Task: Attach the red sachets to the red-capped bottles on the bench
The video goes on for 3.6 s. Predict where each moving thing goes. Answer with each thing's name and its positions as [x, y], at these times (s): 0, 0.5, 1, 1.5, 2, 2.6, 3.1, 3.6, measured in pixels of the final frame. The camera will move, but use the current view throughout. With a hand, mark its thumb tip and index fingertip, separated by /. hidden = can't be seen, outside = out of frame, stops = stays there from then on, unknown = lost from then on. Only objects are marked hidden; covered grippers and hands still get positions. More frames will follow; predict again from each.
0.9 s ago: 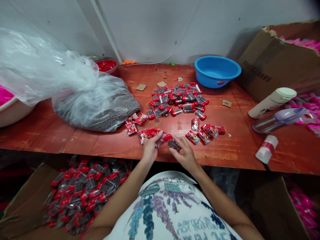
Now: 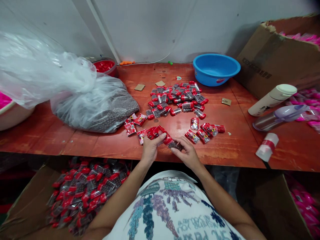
bunch of red sachets: [155, 133] [159, 134] [160, 135] [161, 135] [161, 136] [162, 137] [162, 137] [165, 139]
left hand: [166, 135]/[161, 133] [170, 140]/[164, 130] [171, 140]/[166, 131] [170, 142]/[167, 132] [171, 141]/[166, 135] [174, 142]/[169, 139] [169, 139]/[166, 135] [174, 143]/[172, 140]
right hand: [173, 149]/[171, 139] [174, 149]/[172, 138] [174, 148]/[172, 138] [174, 147]/[173, 141] [176, 147]/[174, 141] [175, 146]/[176, 139] [175, 147]/[176, 135] [175, 148]/[177, 143]

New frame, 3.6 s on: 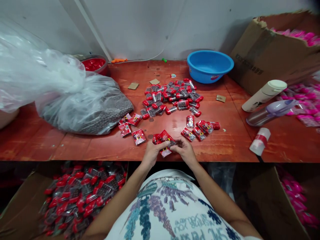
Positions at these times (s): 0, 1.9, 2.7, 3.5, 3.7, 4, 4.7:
bunch of red sachets: [160, 139] hidden [170, 145] [144, 134] stops
bunch of red-labelled bottles: [200, 131] [225, 178] hidden hidden hidden hidden hidden
red-capped bottle: [195, 112] [195, 112] [195, 112] [188, 120] [181, 131] [169, 135] [166, 138]
right hand: [171, 147]/[173, 142] [216, 180]/[223, 172] [184, 153]/[184, 145] [191, 124]/[185, 119] [183, 132]/[179, 131] [169, 137]/[167, 134] [165, 139]/[164, 135]

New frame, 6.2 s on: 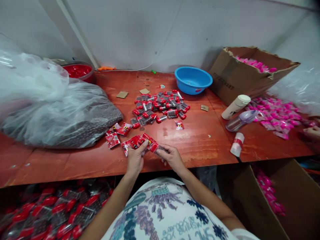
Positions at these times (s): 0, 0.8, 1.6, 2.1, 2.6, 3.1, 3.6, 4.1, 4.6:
bunch of red sachets: [141, 142] [140, 143] [141, 145] [142, 145] [143, 145] [142, 144] [149, 146] [145, 145] [134, 145]
red-capped bottle: [158, 149] [160, 150] [160, 150] [160, 150] [159, 151] [159, 148] [162, 148] [191, 139] [195, 140]
red-capped bottle: [162, 119] [162, 119] [162, 119] [162, 119] [162, 119] [162, 119] [162, 119] [162, 119] [157, 135]
left hand: [148, 141]/[144, 141] [152, 146]/[146, 141] [152, 147]/[148, 145] [151, 148]/[146, 142] [154, 150]/[148, 143] [155, 150]/[150, 144] [160, 150]/[158, 147] [150, 145]/[147, 144] [137, 142]/[135, 142]
right hand: [158, 151]/[154, 145] [158, 153]/[156, 148] [158, 152]/[156, 147] [159, 152]/[156, 149] [160, 151]/[157, 150] [160, 153]/[158, 145] [162, 152]/[161, 149] [189, 135]/[189, 132] [155, 135]/[155, 135]

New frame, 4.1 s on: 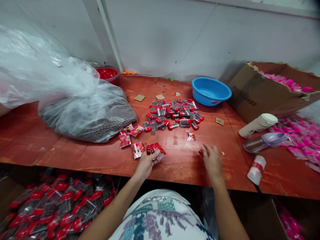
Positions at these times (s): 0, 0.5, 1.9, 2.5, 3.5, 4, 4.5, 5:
bunch of red sachets: [155, 151] [145, 149] [154, 146] [155, 146] [157, 147] [157, 148] stops
red-capped bottle: [173, 126] [167, 142] [169, 156] [171, 156] [172, 156] [172, 157] [173, 159] [168, 158]
left hand: [161, 151]/[157, 150] [149, 146]/[147, 145] [165, 153]/[160, 143] [165, 155]/[160, 141] [167, 155]/[160, 146] [166, 157]/[161, 150] stops
right hand: [201, 148]/[201, 145] [166, 142]/[166, 142] [167, 159]/[168, 153] [167, 161]/[167, 154] [169, 160]/[169, 154] [168, 161]/[170, 156] [168, 162]/[171, 157] [167, 164]/[167, 155]

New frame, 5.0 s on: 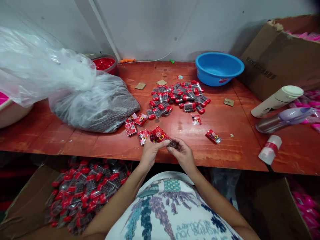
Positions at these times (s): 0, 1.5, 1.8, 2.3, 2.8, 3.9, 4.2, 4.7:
bunch of red sachets: [158, 135] [167, 138] [169, 139] [157, 136] [147, 132] [159, 132] [159, 132] [156, 133]
red-capped bottle: [171, 142] [177, 142] [203, 138] [207, 138] stops
red-capped bottle: hidden hidden hidden hidden [164, 112] [171, 136] [170, 139] [173, 140]
left hand: [169, 142]/[163, 136] [176, 144]/[169, 132] [172, 138]/[172, 136] [160, 136]/[160, 133] [148, 131]/[147, 130] [159, 131]/[158, 130] [161, 132]/[158, 130] [168, 138]/[162, 130]
right hand: [170, 148]/[170, 139] [175, 148]/[176, 142] [203, 142]/[206, 137] [164, 137]/[156, 128] [163, 117]/[167, 113] [168, 139]/[169, 134] [168, 142]/[169, 137] [168, 144]/[170, 139]

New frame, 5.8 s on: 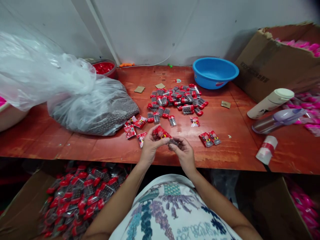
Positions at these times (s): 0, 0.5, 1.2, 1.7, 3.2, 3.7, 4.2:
bunch of red sachets: [161, 134] [165, 134] [191, 141] [200, 144] stops
red-capped bottle: [174, 141] [171, 138] [193, 143] [201, 145] stops
red sachet: [194, 121] [194, 121] [194, 121] [194, 122] [153, 131] [155, 133] [155, 134]
red-capped bottle: [172, 121] [172, 121] [172, 121] [172, 121] [170, 121] [170, 130] [169, 134]
left hand: [169, 140]/[162, 127] [172, 140]/[166, 131] [187, 136]/[184, 130] [196, 123]/[195, 124] [156, 132]/[155, 129] [156, 132]/[155, 132] [157, 132]/[156, 131]
right hand: [172, 145]/[173, 138] [173, 146]/[175, 137] [195, 147]/[195, 141] [206, 128]/[204, 126] [166, 122]/[164, 120] [170, 136]/[169, 125] [171, 139]/[168, 127]

